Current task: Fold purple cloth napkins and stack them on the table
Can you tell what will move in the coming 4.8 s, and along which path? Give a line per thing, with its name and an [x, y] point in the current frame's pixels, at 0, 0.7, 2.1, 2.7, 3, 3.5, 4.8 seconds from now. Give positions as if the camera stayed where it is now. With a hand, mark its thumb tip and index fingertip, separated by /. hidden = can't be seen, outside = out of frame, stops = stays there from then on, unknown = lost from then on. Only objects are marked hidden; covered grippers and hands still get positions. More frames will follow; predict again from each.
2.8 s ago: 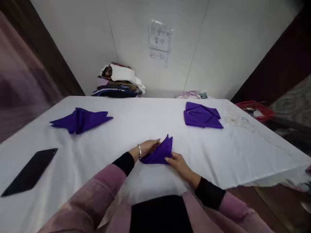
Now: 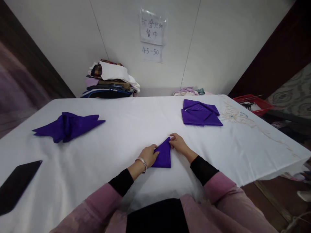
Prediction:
left hand: [158, 152]/[158, 149] [157, 152]/[158, 148] [136, 168]/[135, 164] [139, 167]/[140, 168] [144, 168]/[143, 166] [145, 167]/[147, 171] [174, 165]/[171, 149]

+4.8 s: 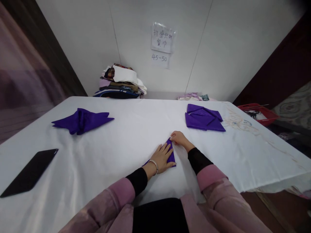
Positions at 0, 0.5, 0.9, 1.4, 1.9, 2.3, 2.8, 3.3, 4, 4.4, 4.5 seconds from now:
left hand: [176, 164]/[174, 150] [176, 164]/[174, 149] [176, 164]/[174, 151] [177, 164]/[174, 150] [172, 159]/[173, 150] [172, 153]/[173, 147] [171, 153]/[173, 146] [171, 153]/[174, 145] [146, 167]/[144, 161] [148, 169]/[148, 164] [149, 169]/[149, 165]
right hand: [170, 140]/[170, 137] [158, 145]/[157, 137] [157, 145]/[154, 137] [163, 131]/[159, 128] [165, 174]/[170, 156] unknown

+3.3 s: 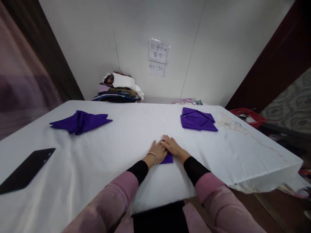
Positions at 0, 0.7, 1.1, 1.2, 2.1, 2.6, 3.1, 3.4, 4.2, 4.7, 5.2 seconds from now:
left hand: [168, 151]/[170, 143] [143, 163]/[142, 158] [145, 165]/[145, 161] [146, 165]/[146, 162] [158, 155]/[155, 155] [153, 160]/[151, 158] [148, 166]/[144, 163] [147, 163]/[147, 166] [158, 153]/[156, 155] [155, 156]/[153, 154] [158, 154]/[155, 154]

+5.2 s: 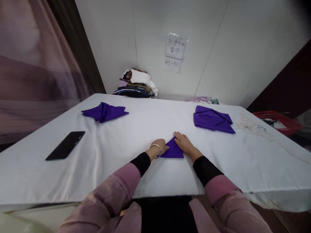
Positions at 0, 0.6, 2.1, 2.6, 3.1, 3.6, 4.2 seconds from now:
purple cloth napkin: [172, 150] [162, 143] [154, 143] stops
left hand: [169, 148]/[165, 147] [158, 138]/[158, 138] [134, 147]/[139, 145] [134, 150]/[137, 146] [136, 145]/[136, 146] [135, 146]/[138, 145] [137, 149]/[138, 147]
right hand: [175, 140]/[173, 134] [174, 136]/[171, 136] [170, 150]/[166, 149] stops

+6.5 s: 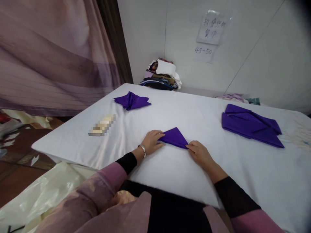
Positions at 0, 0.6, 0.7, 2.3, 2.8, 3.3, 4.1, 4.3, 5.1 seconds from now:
left hand: [164, 144]/[165, 135] [163, 138]/[166, 139] [160, 137]/[163, 138] unknown

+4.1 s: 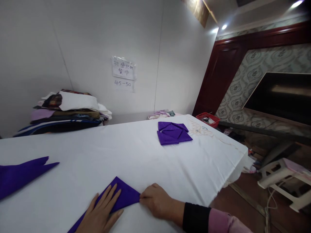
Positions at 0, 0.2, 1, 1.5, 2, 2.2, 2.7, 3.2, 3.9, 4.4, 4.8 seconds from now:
purple cloth napkin: [112, 197] [111, 199] [116, 202] [113, 202] [114, 203] [113, 202] [114, 202] [109, 203] [110, 200] [104, 204] [103, 206]
left hand: [120, 212]/[122, 191] [119, 203]/[122, 193] [126, 193]/[128, 180] [128, 200]/[130, 180] [124, 195]/[123, 181] [110, 202]/[109, 185] [80, 219]/[77, 203] [123, 198]/[119, 181] [121, 198]/[118, 179] [115, 203]/[120, 187] [115, 201]/[121, 184]
right hand: [142, 204]/[140, 204] [143, 204]/[140, 203] [144, 206]/[135, 203] [110, 212]/[111, 186] [114, 221]/[118, 189] [113, 222]/[118, 192] unknown

